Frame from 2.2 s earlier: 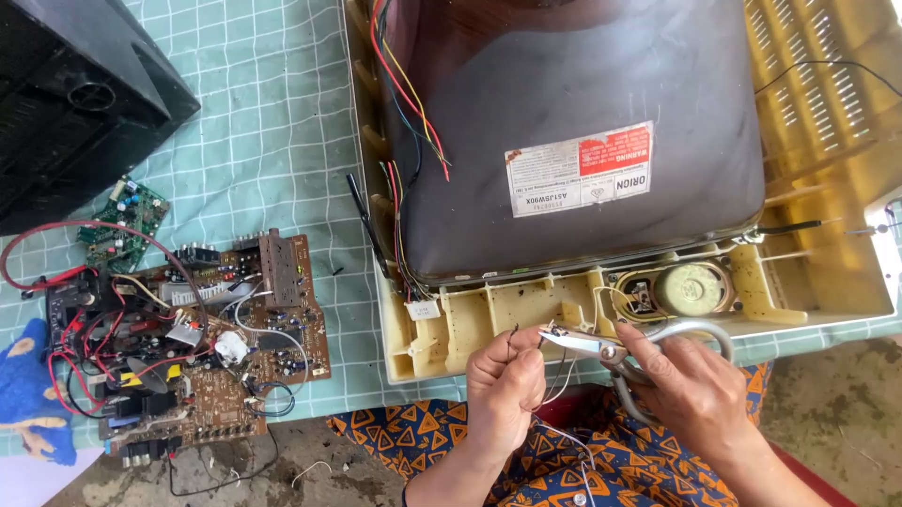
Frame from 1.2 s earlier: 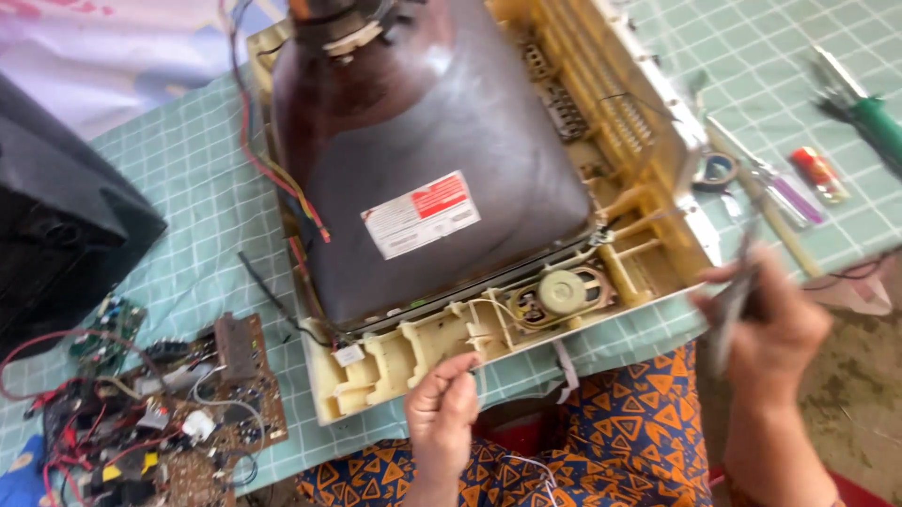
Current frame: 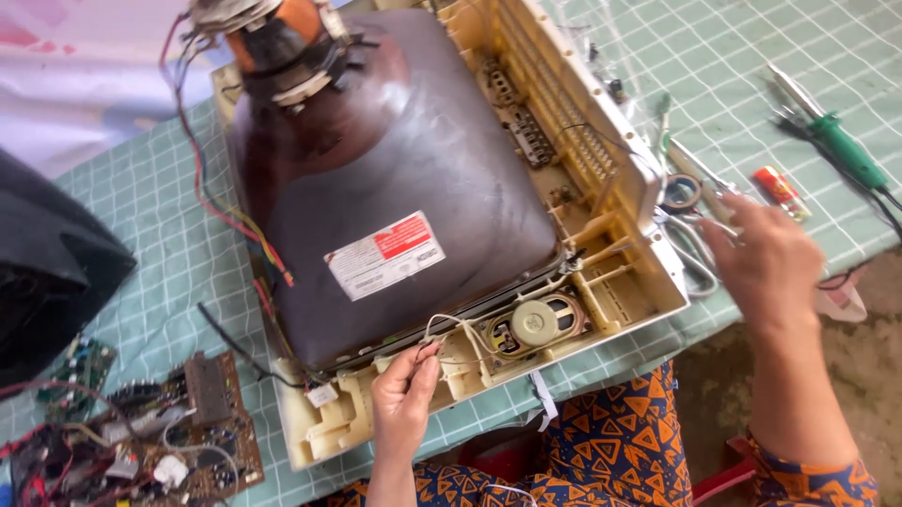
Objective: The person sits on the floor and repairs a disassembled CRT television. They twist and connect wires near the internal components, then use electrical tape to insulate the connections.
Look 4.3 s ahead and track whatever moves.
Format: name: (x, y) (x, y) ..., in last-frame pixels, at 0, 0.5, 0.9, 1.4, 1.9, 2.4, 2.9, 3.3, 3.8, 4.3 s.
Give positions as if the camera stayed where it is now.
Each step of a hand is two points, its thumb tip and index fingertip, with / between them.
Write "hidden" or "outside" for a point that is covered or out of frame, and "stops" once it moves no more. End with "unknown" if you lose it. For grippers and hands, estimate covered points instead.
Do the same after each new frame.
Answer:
white speaker wire: (444, 317) (444, 314) (444, 312) (428, 312) (431, 300) (419, 321) (415, 319) stops
left hand: (433, 364)/(437, 343) (434, 360)/(443, 347) (425, 356)/(437, 342) (403, 364)/(418, 340) (394, 436)/(361, 400) outside outside outside outside outside
right hand: (700, 219)/(721, 196) (460, 219)/(451, 204) (438, 339)/(426, 324) (422, 391)/(420, 364) (414, 407)/(402, 387) (408, 401)/(411, 407) (418, 384)/(415, 391) (420, 379)/(409, 383) (418, 384)/(408, 386) (401, 406)/(416, 408)

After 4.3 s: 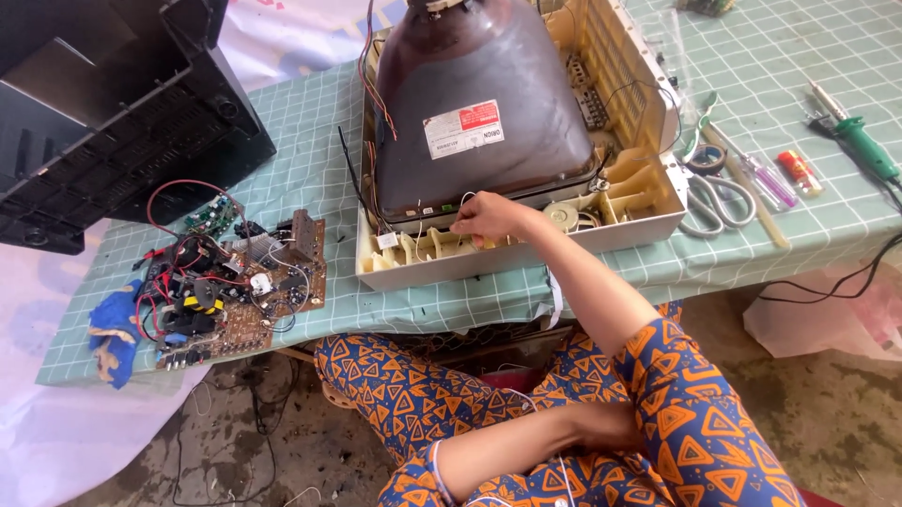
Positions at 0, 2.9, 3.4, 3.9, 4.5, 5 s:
left hand: (658, 448)/(666, 420) (313, 19)/(308, 21) (298, 47)/(291, 31) (306, 75)/(308, 69) (428, 216)/(431, 220) (439, 235)/(446, 230)
right hand: (452, 229)/(461, 239) (342, 414)/(329, 373) (318, 467)/(291, 422) (399, 444)/(356, 427) (532, 200)/(525, 190) (511, 219)/(505, 210)

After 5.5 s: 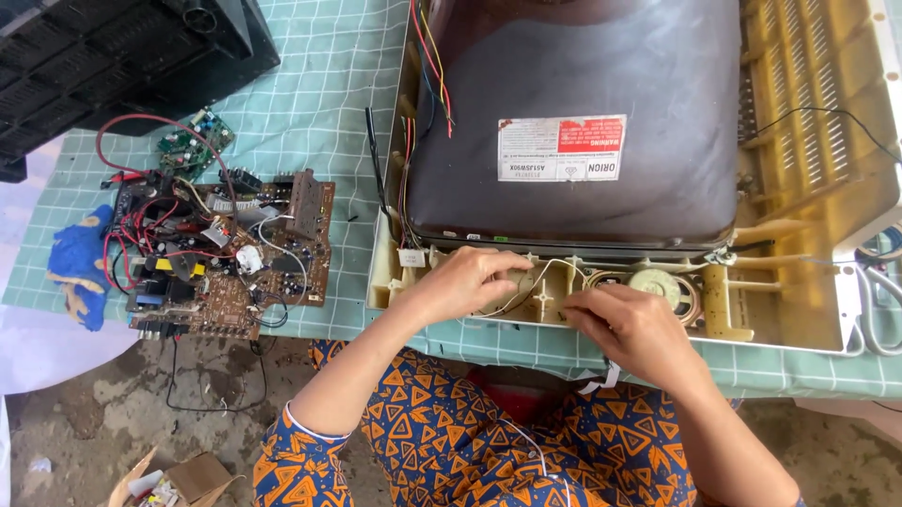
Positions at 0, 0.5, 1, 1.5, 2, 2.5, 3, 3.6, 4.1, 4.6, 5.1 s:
white speaker wire: (551, 262) (561, 282) (553, 281) (553, 268) stops
thin dark wire: (543, 296) (543, 322) (547, 338) (538, 299) (592, 294) (579, 349) (521, 386) (549, 420) (553, 418) (565, 406) (591, 425)
left hand: (509, 286)/(530, 270) (525, 277)/(518, 302) (536, 296)/(534, 297) (500, 285)/(510, 269) (591, 354)/(594, 361) (575, 369)/(568, 331) (536, 450)/(539, 440) outside outside (543, 477)/(546, 477) (538, 493)/(539, 491)
right hand: (570, 313)/(563, 305) (576, 326)/(576, 320) (564, 348)/(560, 328) (569, 340)/(554, 302) (615, 308)/(597, 309) (592, 374)/(572, 378) (566, 457)/(564, 432) (564, 498)/(552, 487) (570, 493)/(558, 487) (558, 475)/(551, 478) (545, 465)/(538, 460)

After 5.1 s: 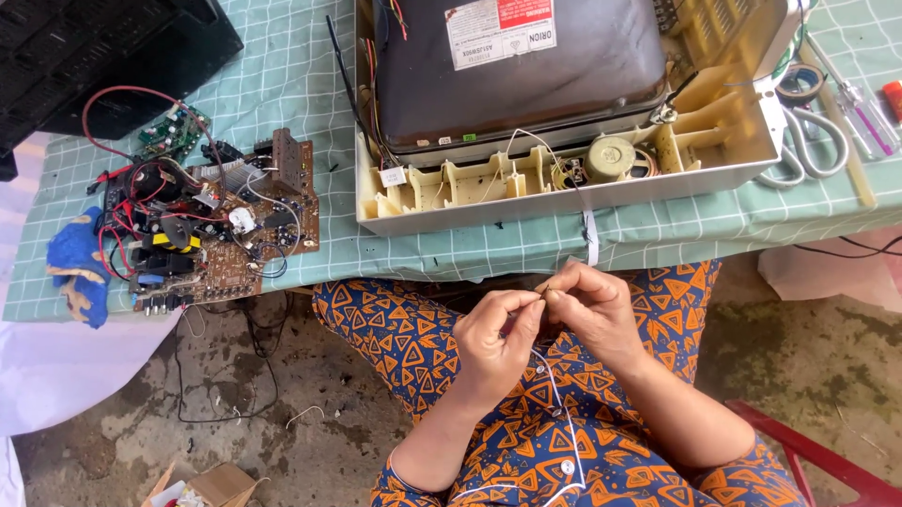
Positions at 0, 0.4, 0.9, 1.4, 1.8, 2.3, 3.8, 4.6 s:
thin dark wire: (575, 239) (574, 247) (580, 248) (581, 253) (575, 262) (574, 259) (565, 243) (566, 246)
left hand: (539, 300)/(539, 298) (533, 300)/(531, 300) (535, 306)/(537, 311) (539, 306)/(532, 312) (500, 290)/(506, 298) (511, 292)/(513, 282) (530, 303)/(534, 307) (526, 305)/(534, 303)
right hand: (544, 296)/(538, 296) (539, 299)/(538, 292) (547, 301)/(540, 308) (536, 306)/(531, 308) (539, 312)/(536, 319) (537, 306)/(525, 308) (541, 289)/(540, 290) (556, 284)/(548, 283)

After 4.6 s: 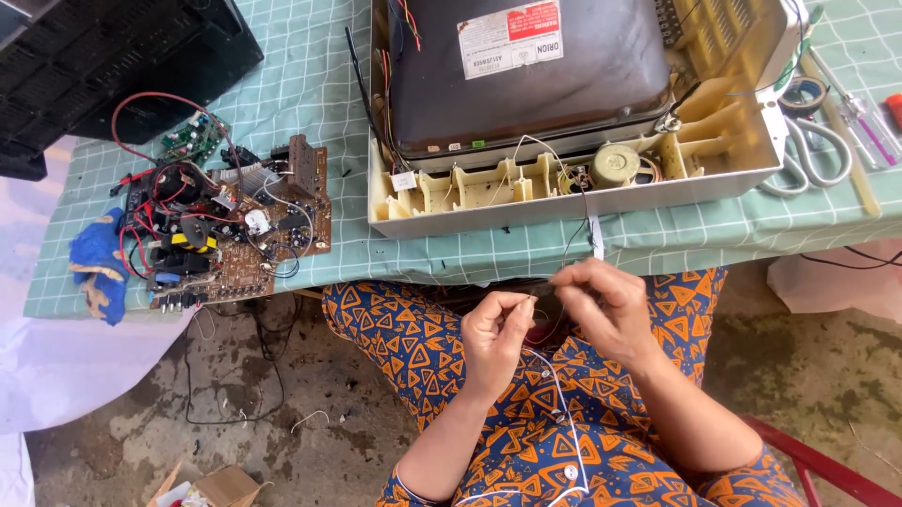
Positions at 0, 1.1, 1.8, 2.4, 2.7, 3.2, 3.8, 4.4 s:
thin dark wire: (569, 245) (570, 246) (570, 248) (585, 259) (587, 262) (559, 330) (543, 282) (585, 217)
left hand: (530, 302)/(538, 301) (536, 303)/(542, 302) (543, 307)/(547, 307) (533, 301)/(532, 299) (525, 300)/(527, 301) (502, 300)/(515, 304) (517, 286)/(527, 288) (477, 249)/(487, 246)
right hand: (560, 282)/(552, 281) (542, 290)/(537, 286) (545, 293)/(542, 293) (536, 300)/(536, 299) (535, 302)/(531, 301) (575, 274)/(573, 274) (554, 279)/(546, 267) (503, 266)/(496, 253)

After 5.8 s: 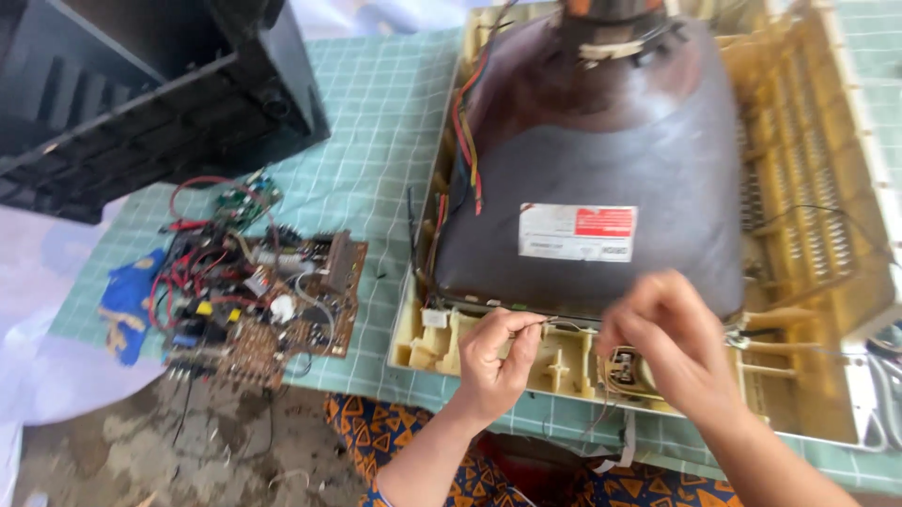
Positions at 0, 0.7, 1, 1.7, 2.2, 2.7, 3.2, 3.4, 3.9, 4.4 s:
white speaker wire: (581, 328) (567, 312) (566, 313) (588, 320) (585, 319) (563, 312) stops
thin dark wire: (595, 422) (569, 421) (558, 430) stops
left hand: (532, 331)/(541, 319) (548, 326)/(553, 316) (554, 331)/(553, 322) (556, 330)/(560, 332) (555, 331)/(558, 338) (557, 328)/(561, 330) (560, 330)/(564, 332) (562, 330)/(566, 332) (562, 348)/(559, 352) (563, 326)/(560, 349)
right hand: (623, 315)/(632, 323) (596, 331)/(573, 326) (562, 341)/(562, 331) (564, 334)/(563, 325) (562, 332)/(558, 327) (576, 338)/(577, 331) (577, 335)/(574, 329) (577, 335)/(573, 330) (588, 342)/(588, 334) (571, 343)/(567, 339)

